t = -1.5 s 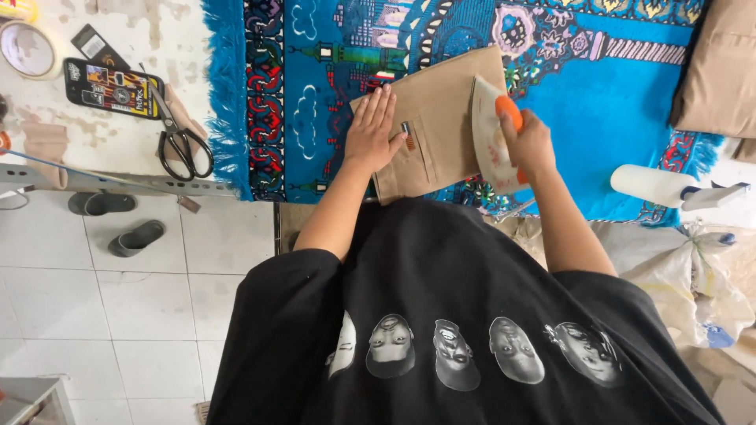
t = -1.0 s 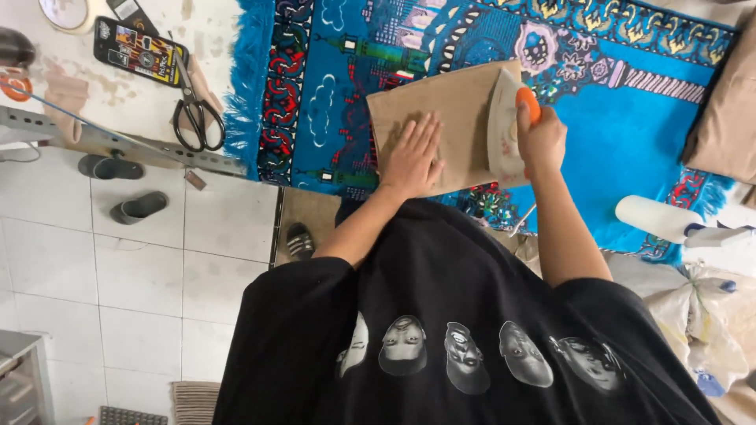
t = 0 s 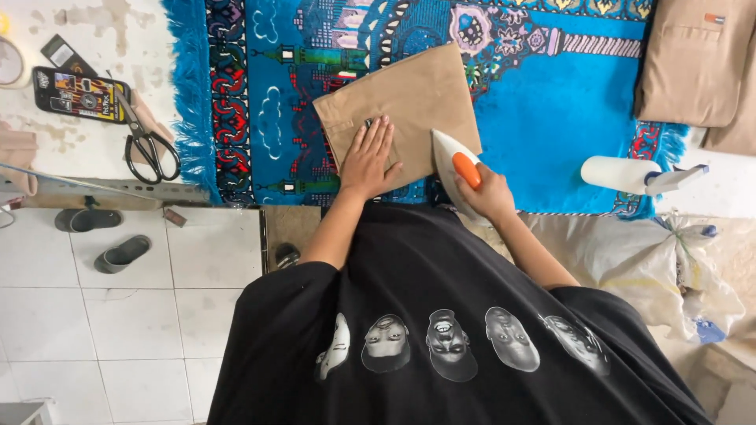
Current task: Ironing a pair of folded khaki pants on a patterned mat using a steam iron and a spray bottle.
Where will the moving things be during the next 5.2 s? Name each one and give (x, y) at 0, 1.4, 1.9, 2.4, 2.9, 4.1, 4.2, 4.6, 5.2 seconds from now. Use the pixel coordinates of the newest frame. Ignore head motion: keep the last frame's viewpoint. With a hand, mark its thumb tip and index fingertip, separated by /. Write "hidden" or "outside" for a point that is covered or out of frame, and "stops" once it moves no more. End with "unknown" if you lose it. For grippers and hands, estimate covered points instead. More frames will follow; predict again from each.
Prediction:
white steam iron with orange handle: (461, 174) (475, 151) (439, 170) (421, 186) (482, 152) (450, 144) (447, 136) (430, 68) (430, 71)
left hand: (403, 164)/(393, 124) (381, 192)/(369, 134) (365, 198)/(368, 138) (357, 200)/(371, 139) (358, 198)/(371, 137) (378, 117)/(358, 81) stops
right hand: (456, 181)/(471, 174) (498, 134)/(488, 153) (469, 159)/(450, 174) (442, 178)/(431, 192) (513, 131)/(506, 151) (447, 133)/(466, 141) (443, 121)/(464, 128) (420, 38)/(445, 47) (429, 48)/(450, 60)

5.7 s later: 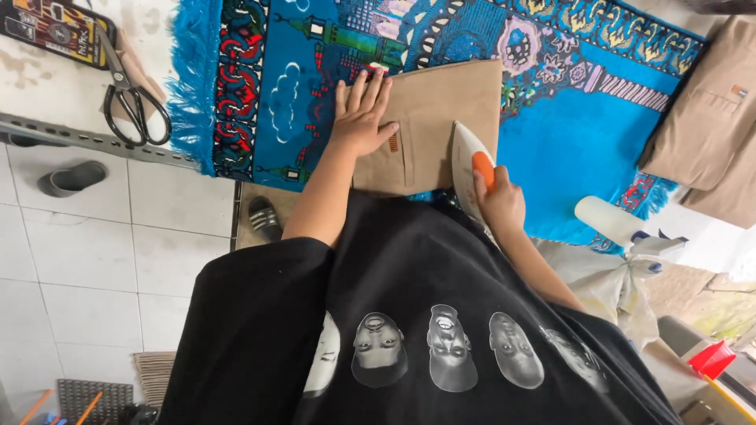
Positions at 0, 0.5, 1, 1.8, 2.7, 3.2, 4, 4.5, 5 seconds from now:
white steam iron with orange handle: (474, 172) (502, 83) (486, 149) (481, 166) (491, 166) (508, 85) (475, 187) (497, 191) (474, 201)
right hand: (477, 175)/(494, 183) (516, 59)/(522, 83) (494, 141)/(510, 154) (482, 161)/(499, 173) (497, 159)/(512, 172) (515, 62)/(527, 75) (478, 187)/(487, 199) (512, 181)/(518, 195) (490, 190)/(490, 202)

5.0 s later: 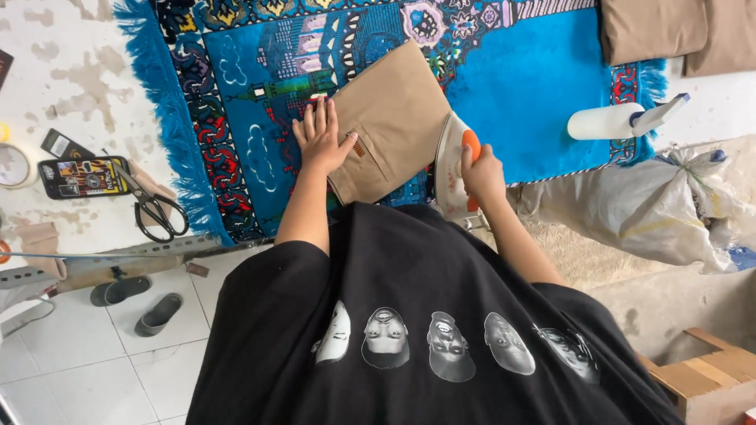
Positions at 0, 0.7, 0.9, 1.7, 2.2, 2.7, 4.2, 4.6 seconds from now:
white steam iron with orange handle: (456, 164) (466, 141) (481, 142) (450, 157) (463, 176) (455, 137) (385, 120) (407, 59)
left hand: (355, 132)/(331, 102) (354, 132)/(330, 102) (354, 133)/(330, 101) (353, 133)/(329, 103) (353, 136)/(330, 102) (384, 193)/(359, 144) (353, 191)/(332, 157) (353, 191)/(332, 157)
right hand: (462, 146)/(473, 159) (478, 113)/(488, 130) (488, 122)/(504, 137) (453, 153)/(471, 158) (466, 166)/(484, 174) (470, 120)/(477, 127) (389, 110)/(400, 107) (411, 25)/(426, 35)

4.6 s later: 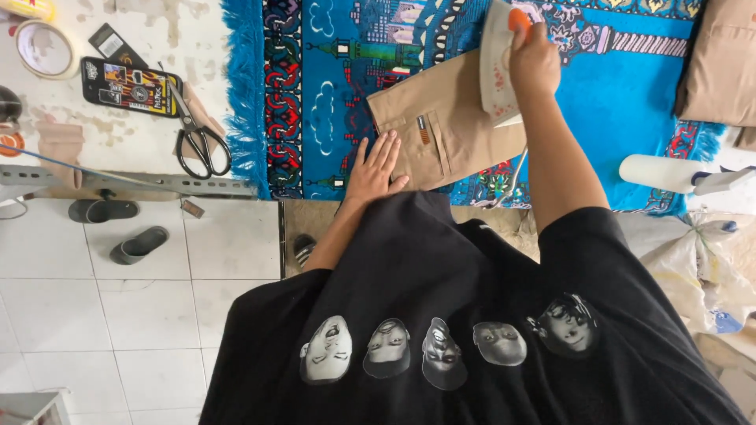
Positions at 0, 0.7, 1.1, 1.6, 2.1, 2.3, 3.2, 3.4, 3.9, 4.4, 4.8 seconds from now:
white steam iron with orange handle: (502, 59) (481, 176) (531, 129) (480, 120) (465, 122) (455, 86) (477, 160) (455, 93) (544, 89) (598, 149) (604, 150)
left hand: (410, 177)/(399, 138) (408, 181)/(403, 140) (403, 176)/(393, 139) (421, 191)/(400, 162) (412, 195)/(390, 184) (405, 183)/(395, 184) (406, 179)/(396, 188) (401, 174)/(388, 189) (400, 174)/(390, 190) (424, 170)/(404, 175) (421, 171)/(394, 152)
right hand: (522, 26)/(530, 40) (485, 180)/(498, 174) (555, 100)/(551, 110) (474, 103)/(493, 104) (455, 101)/(468, 103) (440, 55)/(459, 57) (470, 153)/(488, 155) (449, 63)/(462, 65) (552, 51)/(570, 62) (576, 159)/(594, 159) (575, 159)/(596, 156)

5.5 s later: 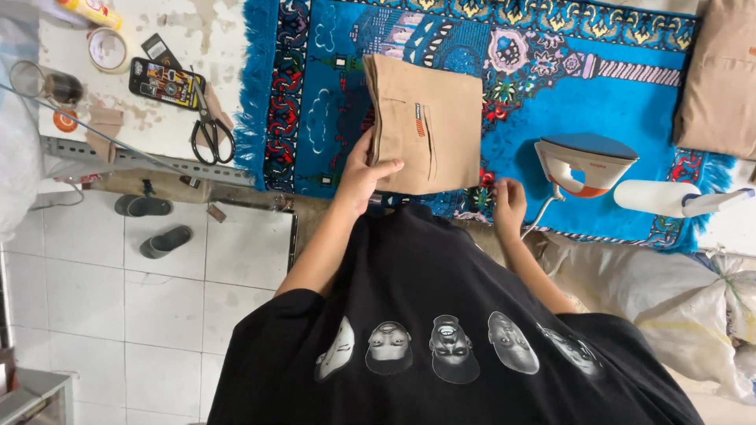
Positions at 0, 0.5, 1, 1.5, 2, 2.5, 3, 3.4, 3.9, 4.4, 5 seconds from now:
white steam iron with orange handle: (585, 166) (585, 166) (585, 166) (585, 166) (566, 151) (452, 131) (458, 120) (480, 83) (462, 112) (453, 143) (442, 178)
folded khaki pants: (425, 125) (398, 125) (367, 120) (412, 122) stops
left hand: (408, 163)/(382, 121) (371, 144)/(394, 93) (370, 76)/(384, 10) (385, 161)/(378, 132) (385, 164)/(377, 132) (383, 142)/(383, 112) (377, 147)/(379, 117) (365, 153)/(373, 128) (364, 154)/(357, 119) stops
right hand: (503, 180)/(501, 180) (468, 131)/(484, 88) (418, 162)/(421, 131) (528, 231)/(561, 234) (562, 164)/(571, 170) (449, 135)/(471, 139) (451, 111)/(473, 126) (477, 66)/(501, 78) (461, 112)/(481, 122) (445, 152)/(467, 160) (437, 177)/(454, 184)

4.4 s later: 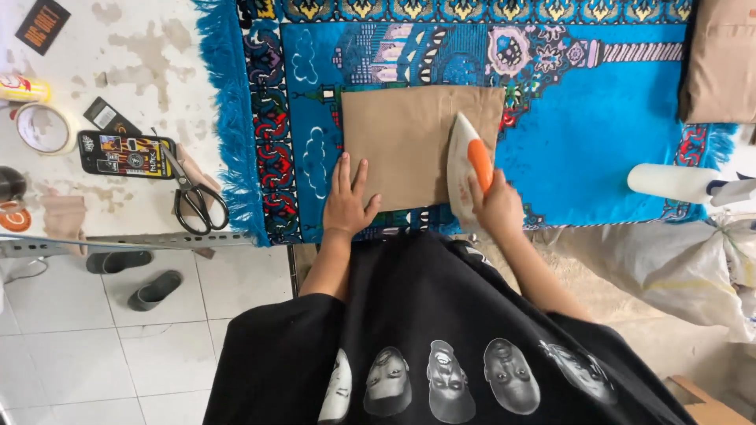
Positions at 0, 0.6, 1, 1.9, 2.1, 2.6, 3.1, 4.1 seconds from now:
white steam iron with orange handle: (470, 168) (465, 206) (490, 162) (454, 149) (459, 151) (466, 141) (461, 154) (466, 202)
right hand: (465, 180)/(487, 182) (459, 205)/(476, 207) (488, 165)/(504, 164) (453, 163)/(466, 155) (458, 168)/(473, 155) (466, 155)/(482, 141) (461, 169)/(479, 150) (467, 223)/(481, 212)

